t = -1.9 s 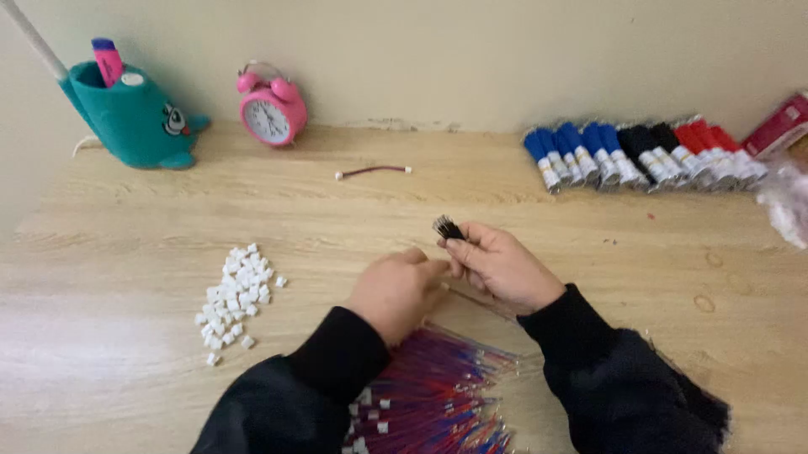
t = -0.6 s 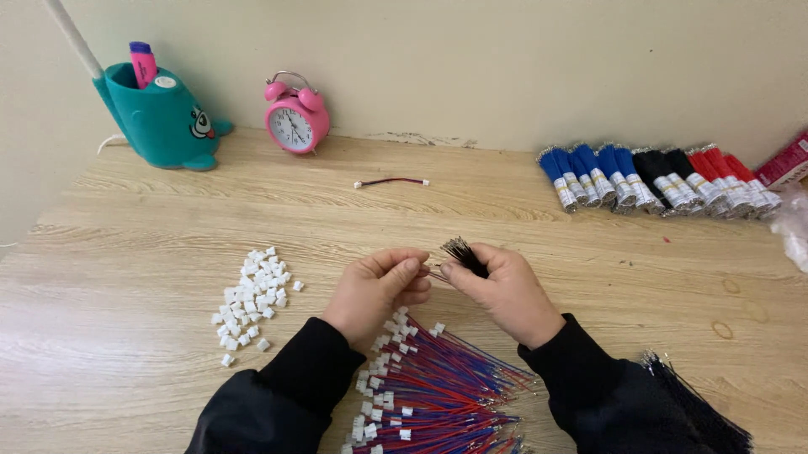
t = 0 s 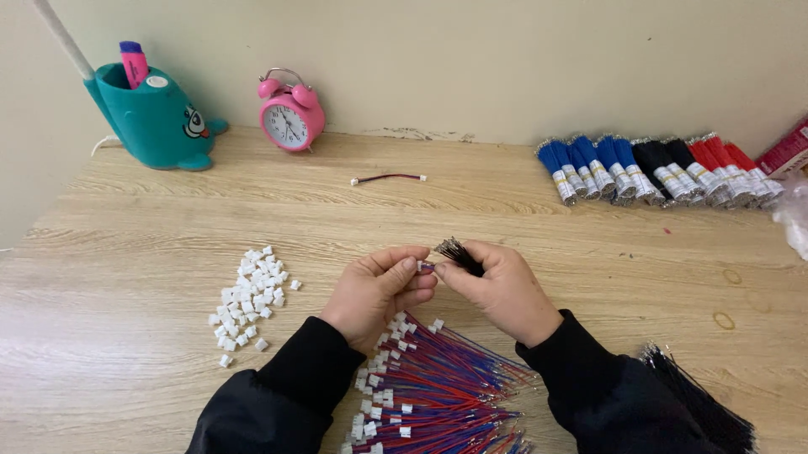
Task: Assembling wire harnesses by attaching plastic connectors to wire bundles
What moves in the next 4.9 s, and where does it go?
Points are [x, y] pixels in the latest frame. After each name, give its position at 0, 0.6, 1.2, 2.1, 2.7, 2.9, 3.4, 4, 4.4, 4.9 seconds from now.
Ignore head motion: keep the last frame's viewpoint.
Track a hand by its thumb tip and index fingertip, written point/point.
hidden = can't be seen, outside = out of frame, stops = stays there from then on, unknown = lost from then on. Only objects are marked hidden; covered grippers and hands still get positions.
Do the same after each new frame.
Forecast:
bundle of black wires: [462, 257] [460, 257] [459, 253] [475, 232] [448, 263] [446, 263] [459, 258] stops
white connector with red and blue wires: hidden hidden hidden [482, 364] [445, 294] [435, 287] [426, 272] stops
left hand: [414, 261]/[425, 254] [416, 263]/[426, 257] [424, 260]/[428, 254] [437, 345]/[438, 336] [421, 272]/[418, 264] [420, 271]/[418, 266] [407, 265]/[417, 257] [409, 267]/[419, 260] [409, 265]/[419, 258] [420, 268]/[425, 264]
right hand: [439, 269]/[439, 266] [441, 273]/[444, 270] [444, 256]/[445, 271] [467, 232]/[461, 253] [435, 270]/[440, 281] [437, 272]/[435, 273] [440, 272]/[437, 267] [437, 273]/[437, 269] [437, 270]/[440, 268] [439, 275]/[444, 272]

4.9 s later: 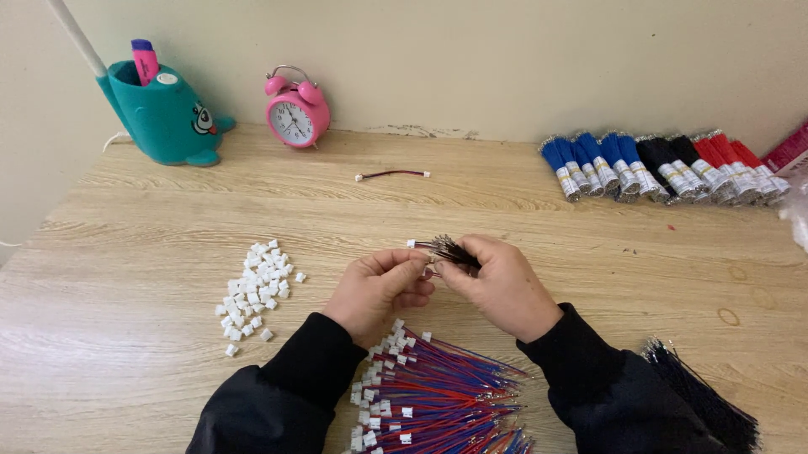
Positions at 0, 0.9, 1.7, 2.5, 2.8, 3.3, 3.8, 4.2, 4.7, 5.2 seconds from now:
bundle of black wires: [457, 253] [460, 252] [455, 256] [452, 249] [509, 206] [460, 251] [462, 244] [455, 260] stops
white connector with red and blue wires: [432, 269] [432, 267] [431, 267] [433, 268] [445, 265] [423, 255] [423, 255] hidden hidden hidden
white connector with red and blue wires: hidden hidden hidden hidden hidden [465, 356] [457, 297] [452, 300] [429, 269] [429, 270]
left hand: [422, 262]/[428, 258] [413, 264]/[422, 256] [415, 263]/[422, 255] [417, 260]/[421, 251] [407, 259]/[409, 237] [440, 350]/[430, 334] [428, 289]/[424, 274] [425, 268]/[423, 261] [415, 266]/[420, 256] [411, 267]/[412, 249]
right hand: [441, 268]/[446, 265] [441, 269]/[443, 264] [437, 271]/[444, 267] [438, 255]/[439, 264] [491, 209]/[477, 220] [447, 253]/[434, 259] [445, 250]/[447, 260] [429, 262]/[426, 263] [433, 266]/[432, 263] [439, 266]/[438, 269]

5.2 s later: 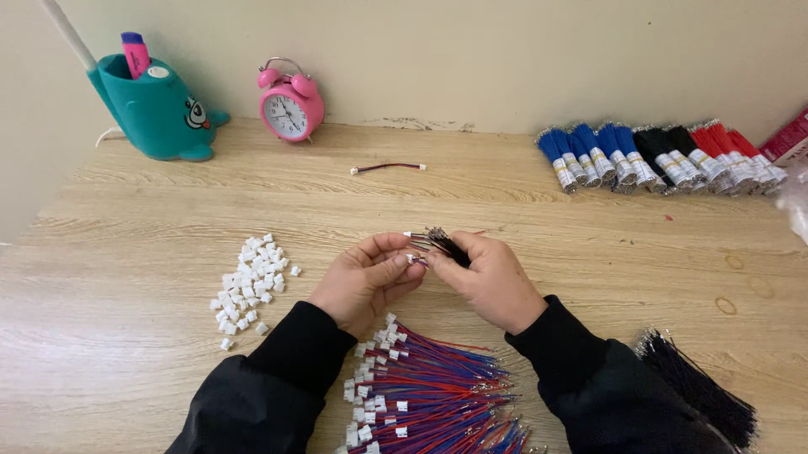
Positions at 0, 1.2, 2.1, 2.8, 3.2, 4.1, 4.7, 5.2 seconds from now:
bundle of black wires: [449, 247] [472, 224] [447, 238] [461, 236] [464, 231] [453, 247] [444, 261] [446, 251]
white connector with red and blue wires: [422, 261] [442, 267] [423, 254] [423, 254] hidden hidden hidden hidden
white connector with red and blue wires: hidden hidden [448, 307] [466, 306] [467, 305] [444, 284] [422, 278] [427, 279]
white connector with red and blue wires: hidden hidden [440, 307] [445, 324] stops
left hand: [405, 258]/[406, 241] [408, 257]/[405, 240] [399, 284]/[407, 279] [423, 286]/[424, 278] [442, 270]/[448, 278] [412, 271]/[414, 266] stops
right hand: [433, 258]/[432, 260] [459, 216]/[450, 222] [436, 243]/[438, 263] [456, 242]/[456, 257] [457, 237]/[454, 247] [443, 253]/[445, 267] [426, 270]/[424, 265] [420, 257]/[414, 256]

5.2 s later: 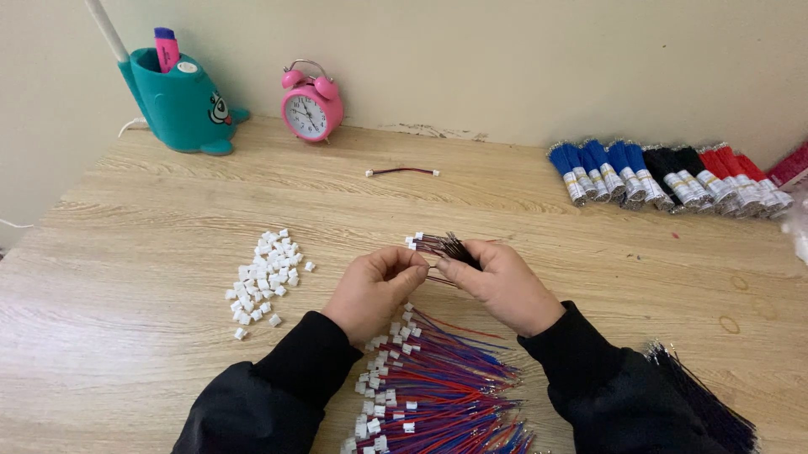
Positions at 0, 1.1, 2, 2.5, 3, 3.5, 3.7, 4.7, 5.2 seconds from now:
bundle of black wires: [461, 253] [459, 256] [490, 216] [455, 242] [449, 256] [455, 264] stops
white connector with red and blue wires: [441, 280] [432, 269] [454, 260] [428, 268] [428, 268] hidden hidden hidden hidden
white connector with red and blue wires: [457, 328] [457, 328] [457, 328] [457, 328] [457, 308] [437, 280] [438, 281] [433, 270] [435, 273]
left hand: [424, 271]/[426, 269] [416, 256]/[427, 256] [417, 251]/[422, 248] [409, 308]/[421, 293] [410, 287]/[418, 283] [411, 265]/[414, 259] [419, 270]/[423, 264] [415, 267]/[424, 259] [425, 271]/[432, 262]
right hand: [435, 258]/[429, 257] [434, 265]/[436, 262] [481, 214]/[469, 220] [451, 246]/[448, 267] [439, 261]/[443, 276] [437, 267]/[433, 270] [429, 263]/[426, 263] [440, 271]/[439, 264] [436, 266]/[434, 267]

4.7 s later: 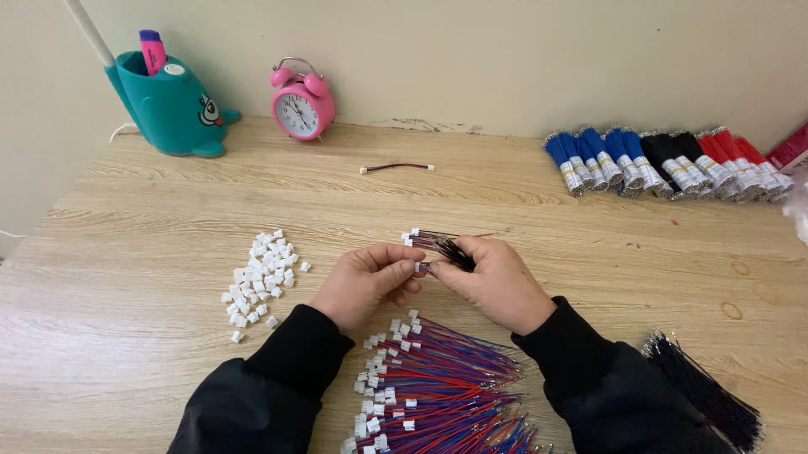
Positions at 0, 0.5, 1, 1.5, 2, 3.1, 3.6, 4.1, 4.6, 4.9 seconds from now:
bundle of black wires: [456, 255] [451, 257] [485, 215] [443, 249] [446, 242] [459, 253] [455, 256] [452, 256] stops
white connector with red and blue wires: hidden hidden hidden [459, 335] [444, 299] [427, 273] stops
left hand: [412, 265]/[420, 256] [421, 268]/[428, 259] [415, 305]/[422, 282] [419, 322]/[419, 317] [413, 304]/[420, 297] [410, 261]/[411, 247] [405, 262]/[408, 244] [406, 263]/[409, 246] [411, 262]/[411, 245] [417, 264]/[417, 249]
right hand: [436, 269]/[434, 261] [431, 264]/[430, 264] [478, 218]/[458, 228] [432, 253]/[427, 265] [437, 251]/[432, 263] [434, 262]/[433, 258] [432, 268]/[430, 262] [434, 271]/[432, 266] stops

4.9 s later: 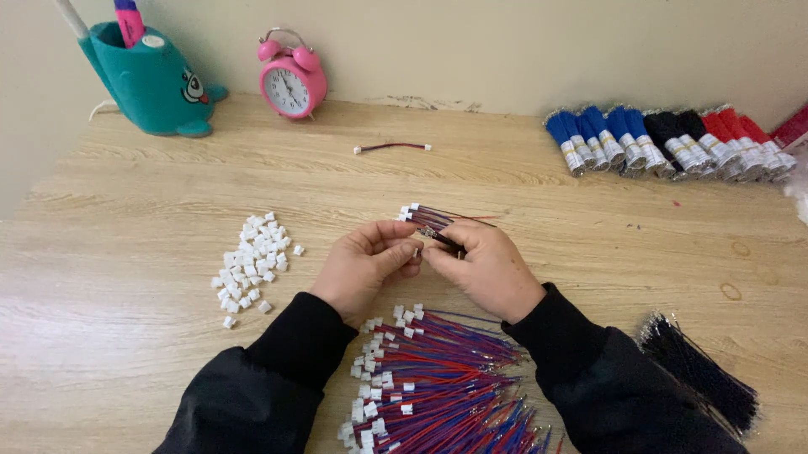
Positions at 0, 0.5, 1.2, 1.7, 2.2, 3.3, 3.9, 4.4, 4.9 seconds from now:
bundle of black wires: [444, 240] [513, 183] [473, 207] [448, 225] [439, 245] [451, 243] [441, 246] [466, 206] [442, 238]
white connector with red and blue wires: [422, 252] [440, 245] [419, 235] [419, 235] hidden hidden hidden hidden hidden
white connector with red and blue wires: hidden hidden [467, 327] [456, 292] [432, 269] [419, 254] [419, 252] [441, 262] [420, 248]
left hand: [414, 246]/[414, 231] [395, 235]/[398, 221] [421, 319]/[418, 310] [418, 279]/[424, 259] [419, 249]/[418, 241] [403, 241]/[407, 231] [410, 240]/[408, 230] [403, 234]/[401, 225] [403, 310]/[405, 291]
right hand: [428, 254]/[430, 253] [490, 181]/[476, 192] [463, 211]/[443, 218] [440, 233]/[433, 242] [420, 246]/[416, 255] [430, 254]/[428, 256] [425, 253]/[427, 257] [458, 202]/[457, 216] [432, 252]/[439, 267]

